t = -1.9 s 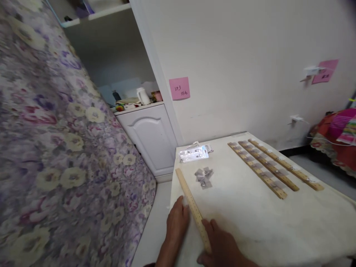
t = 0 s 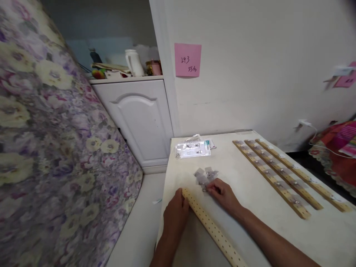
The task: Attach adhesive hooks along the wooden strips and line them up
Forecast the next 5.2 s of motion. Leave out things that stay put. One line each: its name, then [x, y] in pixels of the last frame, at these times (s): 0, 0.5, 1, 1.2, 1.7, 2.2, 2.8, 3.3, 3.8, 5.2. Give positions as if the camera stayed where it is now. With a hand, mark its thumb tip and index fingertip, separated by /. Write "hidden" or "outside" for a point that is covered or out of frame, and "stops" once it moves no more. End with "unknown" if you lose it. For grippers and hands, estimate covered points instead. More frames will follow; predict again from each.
clear square adhesive hook: [205, 186] [204, 184] [204, 182] [204, 184] [191, 197] [189, 196] [188, 197] stops
left hand: [185, 198]/[184, 190] [186, 198]/[183, 188] [187, 199]/[183, 188] [190, 197]/[189, 187] [190, 196]/[192, 202] [185, 200]/[187, 202] [185, 205]/[183, 196] stops
right hand: [210, 189]/[209, 190] [208, 188]/[208, 188] [209, 186]/[210, 189] [208, 189]/[209, 192] [196, 195]/[197, 197] [193, 192]/[194, 190] [193, 191]/[192, 188] [193, 193]/[190, 188] [193, 192]/[190, 187] [190, 194]/[188, 193]

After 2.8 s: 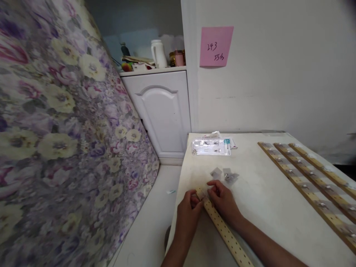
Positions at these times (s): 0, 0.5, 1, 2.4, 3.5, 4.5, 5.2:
clear square adhesive hook: [204, 194] [203, 194] [203, 194] [201, 194] [201, 193] [202, 192] [199, 179]
left hand: [201, 202]/[199, 192] [199, 199]/[198, 192] [201, 198]/[199, 195] [200, 198]/[200, 195] [197, 201]/[203, 194] [197, 198]/[202, 193] [192, 198]/[196, 198]
right hand: [210, 190]/[208, 186] [209, 191]/[206, 186] [209, 191]/[206, 185] [206, 192]/[204, 190] [207, 193]/[205, 191] [208, 193]/[206, 189] [221, 243]/[225, 225]

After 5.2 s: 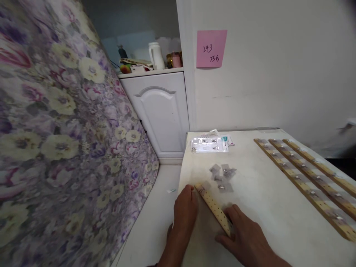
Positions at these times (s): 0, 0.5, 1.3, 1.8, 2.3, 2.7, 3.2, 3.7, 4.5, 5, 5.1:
perforated wooden strip: [225, 223] [216, 207] [219, 213] stops
clear square adhesive hook: [224, 188] [224, 188] [223, 188] [222, 186] [206, 183] [204, 185] stops
left hand: [193, 193]/[196, 192] [193, 193]/[196, 194] [195, 194]/[197, 196] [195, 194]/[197, 197] [194, 197]/[197, 191] [194, 200]/[199, 190] [196, 200]/[200, 189] stops
right hand: [221, 232]/[224, 216] [217, 211]/[218, 206] [229, 191]/[230, 185] [229, 189]/[228, 190] [209, 182]/[207, 180] stops

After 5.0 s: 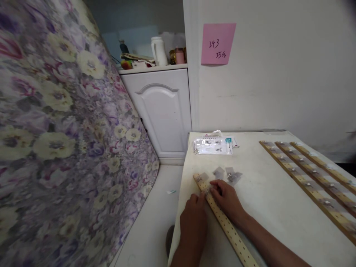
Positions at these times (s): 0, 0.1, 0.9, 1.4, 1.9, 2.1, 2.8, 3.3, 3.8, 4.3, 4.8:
clear square adhesive hook: hidden hidden hidden hidden [222, 182] [227, 185] [227, 184] [227, 186] [218, 204] stops
left hand: [200, 206]/[204, 194] [200, 206]/[204, 194] [201, 205]/[205, 197] [200, 206]/[204, 195] [201, 204]/[204, 198] [201, 205]/[204, 202] [202, 207]/[205, 205] [201, 209]/[205, 206] [203, 221]/[210, 210] [205, 222]/[212, 211] [207, 222]/[213, 210]
right hand: [213, 189]/[211, 184] [213, 188]/[211, 185] [210, 190]/[210, 184] [212, 188]/[211, 183] [229, 185]/[226, 182] [235, 188]/[234, 186] [233, 189]/[230, 181] [233, 188]/[234, 191] [221, 200]/[221, 205] [223, 201]/[219, 204] [223, 201]/[221, 205]

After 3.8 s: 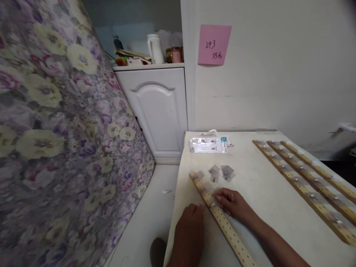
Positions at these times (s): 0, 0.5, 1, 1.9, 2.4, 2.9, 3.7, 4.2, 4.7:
perforated wooden strip: [220, 217] [220, 217] [220, 217] [220, 217] [220, 217] [220, 217] [220, 217] [222, 224] [219, 221]
clear square adhesive hook: [214, 201] [215, 200] [214, 202] [214, 202] [214, 201] [214, 201] [215, 209] stops
left hand: [199, 218]/[206, 208] [201, 219]/[207, 208] [202, 219]/[209, 207] [204, 216]/[210, 207] [203, 217]/[210, 206] [204, 216]/[210, 207] [199, 219]/[207, 210] [200, 217]/[206, 214] [200, 217]/[206, 215]
right hand: [216, 197]/[216, 202] [219, 198]/[215, 201] [219, 198]/[216, 202] [219, 198]/[217, 202] [217, 199]/[216, 199] [215, 202]/[215, 199] [223, 198]/[223, 197] outside/[250, 255] unknown

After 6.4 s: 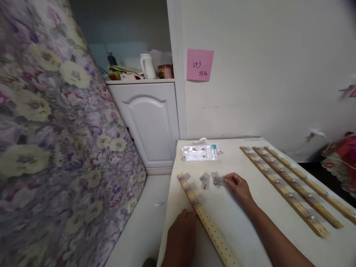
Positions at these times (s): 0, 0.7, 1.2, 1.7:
clear square adhesive hook: [219, 180] [208, 211] [206, 214] [207, 216]
left hand: [192, 222]/[198, 219] [202, 212]/[203, 207] [210, 221]/[206, 209] [205, 226]/[202, 215]
right hand: [225, 180]/[225, 181] [218, 217]/[215, 218] [221, 220]/[213, 220] [214, 214]/[214, 212]

